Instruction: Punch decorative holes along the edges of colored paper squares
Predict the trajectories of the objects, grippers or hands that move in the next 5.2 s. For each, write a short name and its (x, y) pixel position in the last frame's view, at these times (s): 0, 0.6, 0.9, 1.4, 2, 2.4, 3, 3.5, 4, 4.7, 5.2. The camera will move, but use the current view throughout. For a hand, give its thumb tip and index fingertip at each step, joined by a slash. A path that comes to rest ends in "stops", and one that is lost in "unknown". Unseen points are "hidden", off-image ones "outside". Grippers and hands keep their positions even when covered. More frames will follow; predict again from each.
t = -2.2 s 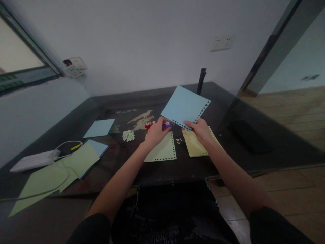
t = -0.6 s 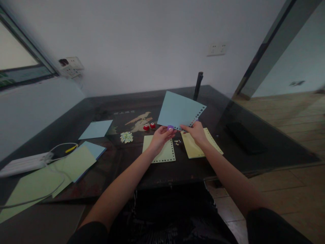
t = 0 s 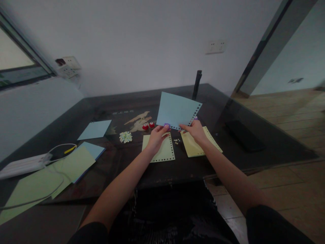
right hand: (179, 125)/(179, 124) (179, 126)/(179, 124) (179, 126)/(179, 125) (178, 126)/(179, 125) (179, 127)/(179, 125) (178, 126)/(178, 125) (178, 126)/(179, 125) (178, 126)/(178, 125) (178, 127)/(178, 125) (178, 126)/(178, 125) (183, 130)/(184, 130)

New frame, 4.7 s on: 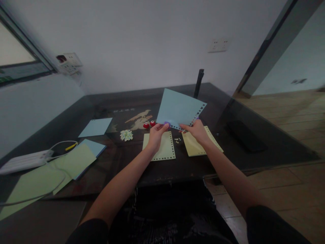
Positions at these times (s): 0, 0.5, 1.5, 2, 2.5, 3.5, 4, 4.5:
light blue paper square with punched edges: (180, 109) (185, 111) (190, 115) (197, 111) (196, 112) (193, 113) (185, 118) (191, 115)
purple craft punch: (167, 125) (170, 127) (175, 129) (174, 131) (175, 135) (174, 133) stops
left hand: (169, 124)/(169, 124) (173, 127)/(173, 126) (177, 131)/(177, 128) (173, 127)/(177, 130) (176, 130)/(178, 136) (174, 128)/(176, 135) stops
right hand: (179, 125)/(180, 124) (184, 129)/(185, 129) (189, 128)/(190, 123) (194, 126)/(195, 121) (194, 126)/(195, 119) (192, 125)/(191, 122) (188, 126)/(185, 126) (192, 124)/(190, 123)

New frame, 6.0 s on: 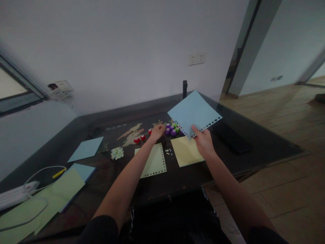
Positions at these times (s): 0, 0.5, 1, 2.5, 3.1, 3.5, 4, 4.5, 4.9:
light blue paper square with punched edges: (194, 114) (173, 130) (173, 136) (190, 149) (189, 150) (186, 149) stops
light green paper square with punched edges: (153, 161) (153, 161) (153, 161) (153, 161) (153, 161) (153, 161) (153, 161) (153, 161) (146, 161)
left hand: (163, 126)/(165, 128) (157, 125)/(159, 123) (161, 137)/(159, 134) (176, 152)/(177, 150) (176, 152)/(177, 150) (156, 143)/(157, 142) (144, 154)/(142, 146) (144, 157)/(143, 148) (144, 157)/(141, 149)
right hand: (193, 126)/(192, 123) (179, 138)/(179, 136) (187, 132)/(188, 130) (199, 142)/(198, 136) (199, 143)/(199, 136) (197, 138)/(197, 134) (159, 148)/(157, 140) (158, 150)/(157, 144) (158, 145)/(158, 145)

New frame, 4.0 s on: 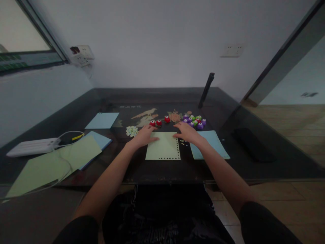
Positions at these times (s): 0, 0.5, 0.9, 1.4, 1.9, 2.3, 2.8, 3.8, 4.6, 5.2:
light green paper square with punched edges: (163, 146) (163, 146) (164, 145) (164, 145) (164, 139) (164, 128) (167, 123) (149, 110) (168, 114) (170, 115)
red craft punch: (167, 119) (167, 119) (167, 119) (167, 119) (167, 119) hidden hidden (166, 118) (184, 130) (184, 131)
right hand: (174, 136)/(173, 128) (173, 138)/(173, 132) (174, 133)/(174, 133) (174, 131)/(174, 132) (175, 127)/(177, 128) (175, 129)/(175, 128) (179, 122)/(179, 121) (164, 120)/(168, 118) (185, 131)/(183, 128) (185, 131)/(184, 129)

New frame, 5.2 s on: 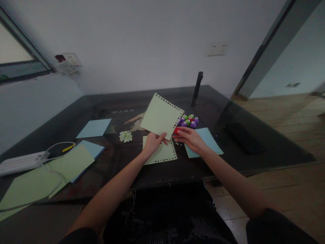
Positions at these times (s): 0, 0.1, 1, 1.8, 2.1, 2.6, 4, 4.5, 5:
light green paper square with punched edges: (161, 117) (162, 117) (165, 118) (167, 118) stops

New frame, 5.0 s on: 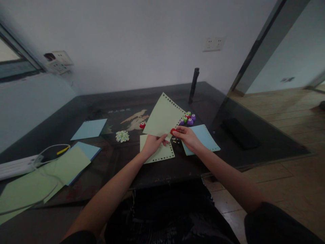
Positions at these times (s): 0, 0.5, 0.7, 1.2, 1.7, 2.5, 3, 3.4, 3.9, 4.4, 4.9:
light green paper square with punched edges: (164, 117) (164, 117) (162, 118) (163, 119) (163, 119) (157, 117) (155, 115) (156, 115) (157, 118) (161, 120) (176, 128)
red craft punch: (173, 131) (174, 132) (174, 131) (175, 132) (175, 132) (174, 132) (178, 129) (178, 131) (180, 128) (201, 107) (193, 107)
right hand: (172, 133)/(173, 130) (172, 133)/(173, 130) (172, 133)/(173, 131) (173, 133)/(174, 130) (173, 133)/(173, 130) (173, 133)/(172, 131) (180, 124)/(177, 128) (177, 129)/(176, 131) (176, 129)/(176, 127) (197, 110)/(199, 104) (190, 109)/(191, 108)

